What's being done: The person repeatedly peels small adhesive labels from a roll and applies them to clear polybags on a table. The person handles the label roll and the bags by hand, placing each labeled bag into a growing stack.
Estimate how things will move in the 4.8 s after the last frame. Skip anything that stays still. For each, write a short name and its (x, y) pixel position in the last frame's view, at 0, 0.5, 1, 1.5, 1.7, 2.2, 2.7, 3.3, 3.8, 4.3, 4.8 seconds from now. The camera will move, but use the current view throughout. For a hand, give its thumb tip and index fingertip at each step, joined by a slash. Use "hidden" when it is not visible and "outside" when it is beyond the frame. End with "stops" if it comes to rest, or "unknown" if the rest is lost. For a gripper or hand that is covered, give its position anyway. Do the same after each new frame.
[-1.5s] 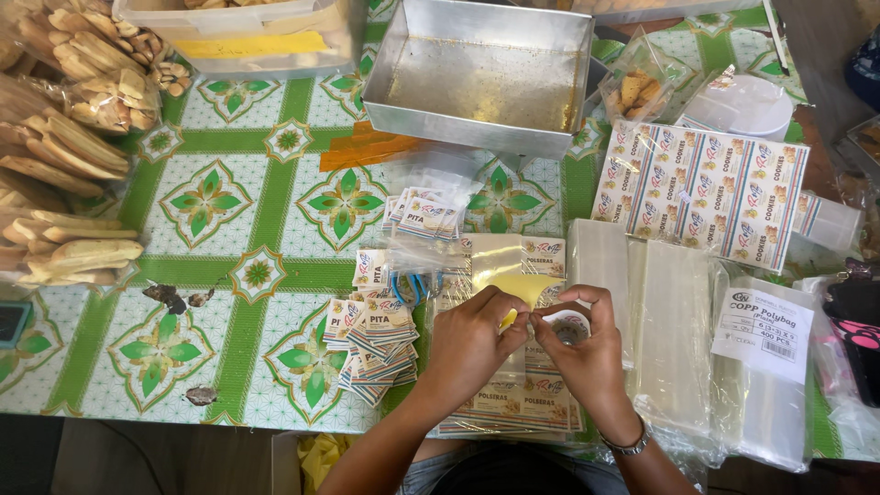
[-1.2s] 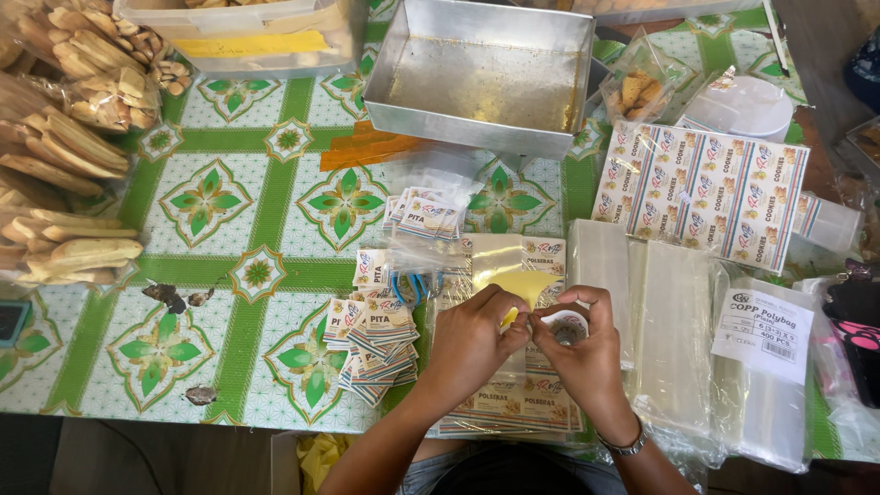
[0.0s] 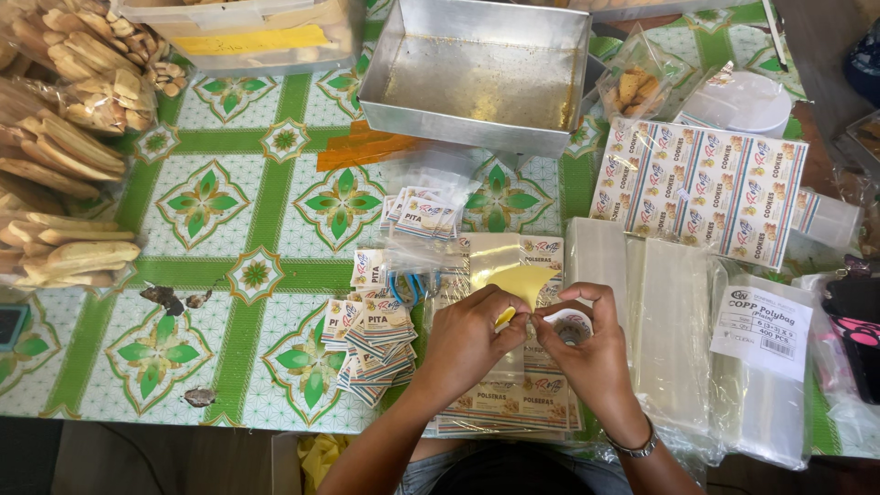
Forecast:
bunch of PITA labels: (567, 325) (567, 324) (571, 325) (568, 325) (566, 325) (570, 328) (571, 331) (572, 331) (572, 332) (572, 343) (571, 346)
left hand: (524, 325)/(520, 312) (525, 327)/(518, 311) (526, 324)/(522, 313) (524, 327)/(518, 312) (527, 329)/(517, 315) (527, 335)/(518, 316) (529, 331)/(520, 316) (528, 332)/(519, 320) (527, 330)/(522, 322) (526, 336)/(517, 327) (526, 341)/(514, 330)
right hand: (539, 322)/(567, 293) (536, 323)/(566, 292) (538, 320)/(573, 294) (537, 320)/(568, 299) (537, 322)/(569, 300) (539, 326)/(571, 302) (537, 328)/(571, 303) (539, 329)/(574, 305) (541, 327)/(575, 307) (539, 339)/(574, 318) (537, 345)/(572, 324)

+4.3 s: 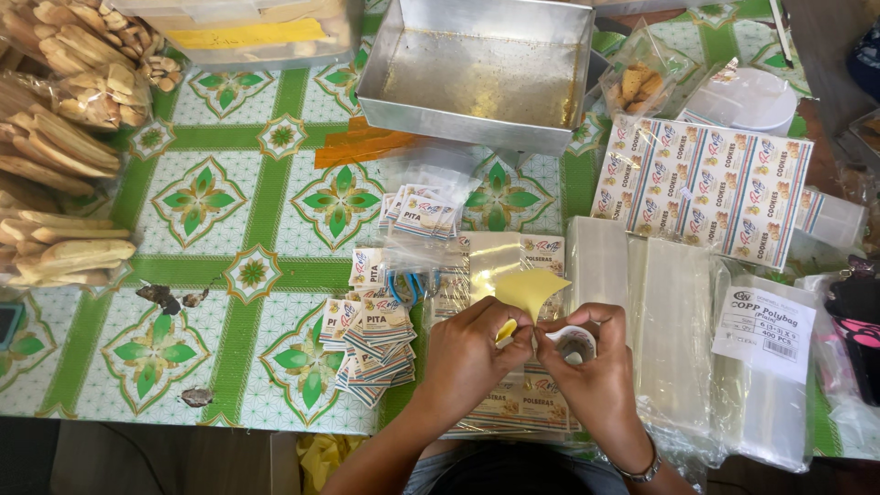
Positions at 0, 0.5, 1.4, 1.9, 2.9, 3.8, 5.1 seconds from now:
bunch of PITA labels: (573, 341) (573, 345) (585, 346) (585, 347) (592, 340) (574, 322) (538, 333)
bunch of yellow backing papers: (525, 292) (523, 302) (494, 341) (436, 345) hidden hidden hidden
PITA label: hidden hidden (530, 347) (523, 349) (543, 329) (518, 300) (496, 318)
left hand: (528, 334)/(519, 325) (527, 339)/(516, 328) (514, 359)/(515, 349) (430, 313)/(441, 310) (380, 473)/(374, 467) (496, 323)/(485, 316) (477, 329)/(462, 316)
right hand: (540, 337)/(576, 316) (538, 343)/(574, 322) (541, 354)/(570, 318) (549, 353)/(573, 319) (570, 330)/(585, 308) (540, 321)/(558, 301) (510, 335)/(522, 309)

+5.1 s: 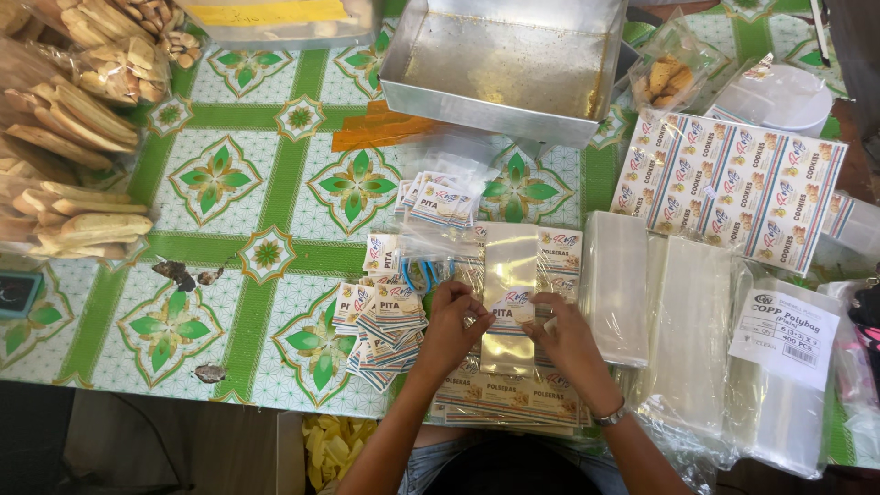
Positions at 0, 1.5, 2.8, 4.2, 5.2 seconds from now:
bunch of PITA labels: (553, 327) (584, 332) (551, 337) (567, 324) (577, 327)
PITA label: (510, 309) (508, 309) (451, 196) stops
clear polybag: (510, 298) (510, 298) (448, 204) stops
left hand: (490, 320)/(476, 306) (504, 344)/(506, 341) (525, 326)/(519, 323) (527, 338)/(525, 329) (529, 325)/(519, 319)
right hand: (524, 327)/(537, 302) (580, 308)/(580, 285) (528, 332)/(538, 306) (540, 333)/(552, 297) (538, 320)/(581, 261)

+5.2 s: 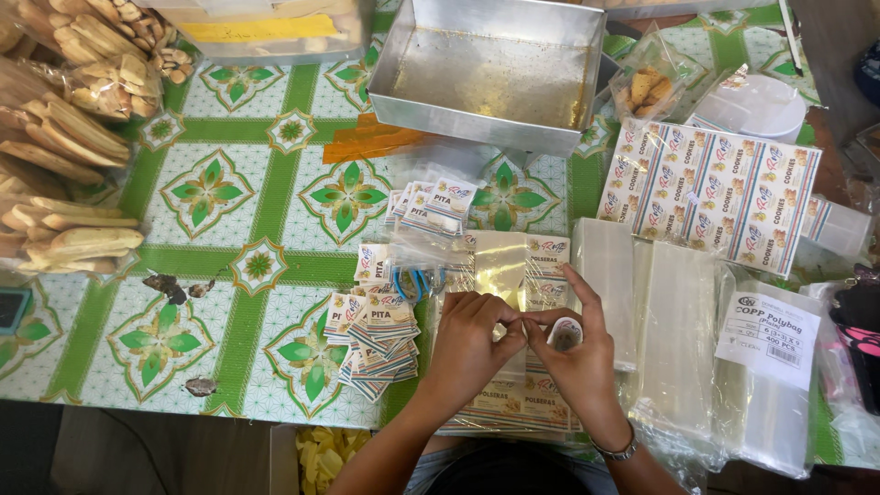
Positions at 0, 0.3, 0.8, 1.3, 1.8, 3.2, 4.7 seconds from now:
bunch of PITA labels: (564, 331) (579, 351) (560, 360) (557, 327) (544, 335) (558, 344) (544, 336)
PITA label: hidden (518, 310) (535, 317) (503, 318) (499, 316) (498, 313) (439, 203)
clear polybag: (499, 290) (499, 290) (499, 290) (499, 290) (499, 290) (499, 301) (438, 207)
yellow backing paper: (499, 330) (476, 300) (466, 314) (458, 324) hidden hidden hidden
left hand: (518, 331)/(507, 325) (449, 296)/(451, 296) (523, 351)/(502, 329) (483, 323)/(479, 318) (477, 324)/(470, 323) (492, 371)/(504, 356) (505, 323)/(508, 315)
right hand: (527, 326)/(566, 267) (556, 324)/(574, 277) (554, 325)/(567, 288) (527, 328)/(544, 309) (519, 336)/(539, 319) (547, 318)/(554, 290) (529, 330)/(535, 305)

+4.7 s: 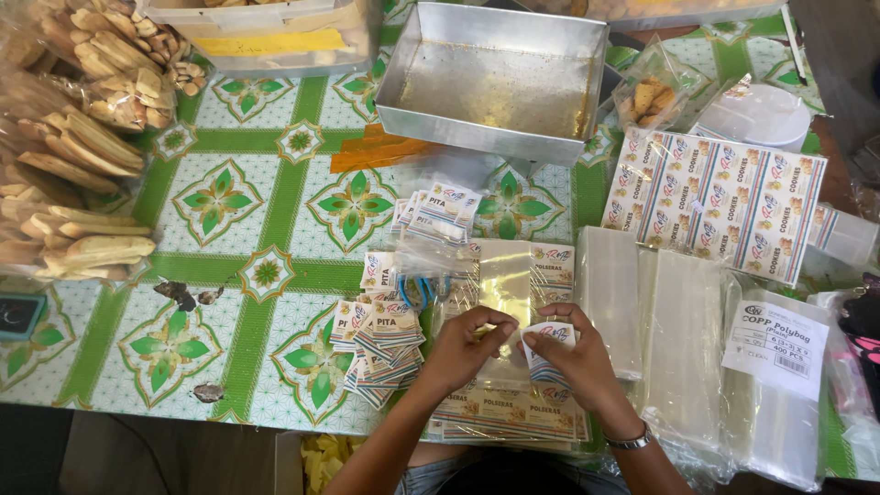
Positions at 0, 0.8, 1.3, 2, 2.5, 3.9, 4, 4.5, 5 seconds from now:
bunch of PITA labels: (549, 345) (553, 340) (592, 320) (564, 329) (570, 352) (549, 345) hidden hidden hidden
PITA label: hidden hidden (535, 321) (526, 321) (545, 331) (504, 325) stops
yellow backing paper: hidden (493, 336) (488, 319) (492, 323) (440, 325) hidden hidden hidden hidden
left hand: (509, 332)/(513, 323) (518, 347)/(517, 338) (508, 326)/(505, 317) (514, 326)/(511, 320) (473, 313)/(462, 313) (482, 337)/(473, 333) (481, 337)/(467, 328) (503, 334)/(501, 312) (500, 381)/(509, 369)
right hand: (534, 339)/(540, 314) (529, 343)/(541, 311) (551, 317)/(582, 282) (535, 327)/(570, 287) (569, 325)/(588, 298) (523, 344)/(538, 325) (524, 345)/(528, 320) (523, 346)/(539, 298) (522, 346)/(543, 293)

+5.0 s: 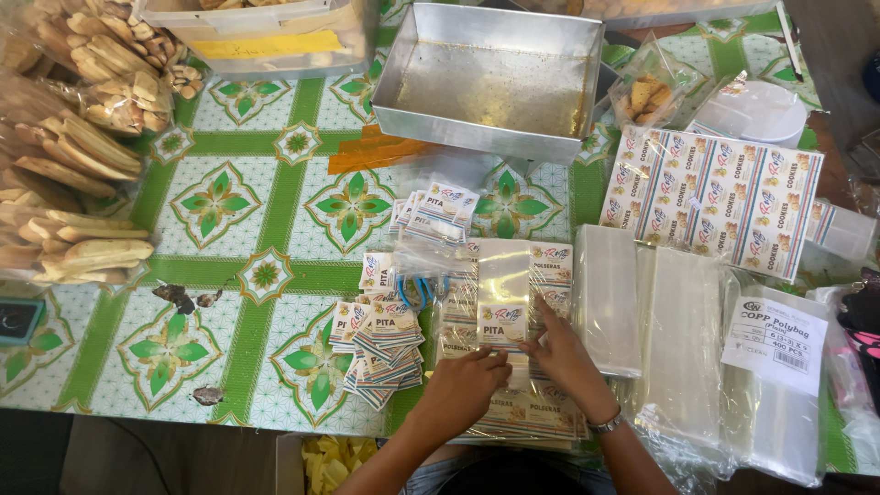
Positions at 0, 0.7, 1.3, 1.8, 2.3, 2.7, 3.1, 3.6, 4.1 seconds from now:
bunch of PITA labels: hidden (568, 362) (555, 356) (547, 347) (551, 340) (550, 343) (545, 344) stops
PITA label: (503, 325) (436, 262) (447, 222) stops
clear polybag: (503, 312) (444, 259) (446, 222) stops
yellow backing paper: hidden (392, 290) hidden hidden hidden hidden hidden hidden (497, 331)
left hand: (497, 382)/(506, 370) (414, 265)/(419, 258) (502, 324)/(502, 313) (529, 345)/(519, 335) (523, 336)/(512, 317) (520, 340)/(515, 329) (516, 343)/(509, 334) (512, 336)/(507, 319) (514, 326)/(507, 318)
right hand: (520, 347)/(540, 295) (557, 338)/(546, 304) (539, 337)/(551, 300) (524, 359)/(535, 301) (532, 339)/(535, 317) (529, 341)/(534, 315) (528, 343)/(532, 319) (525, 340)/(524, 316) (526, 337)/(524, 324)

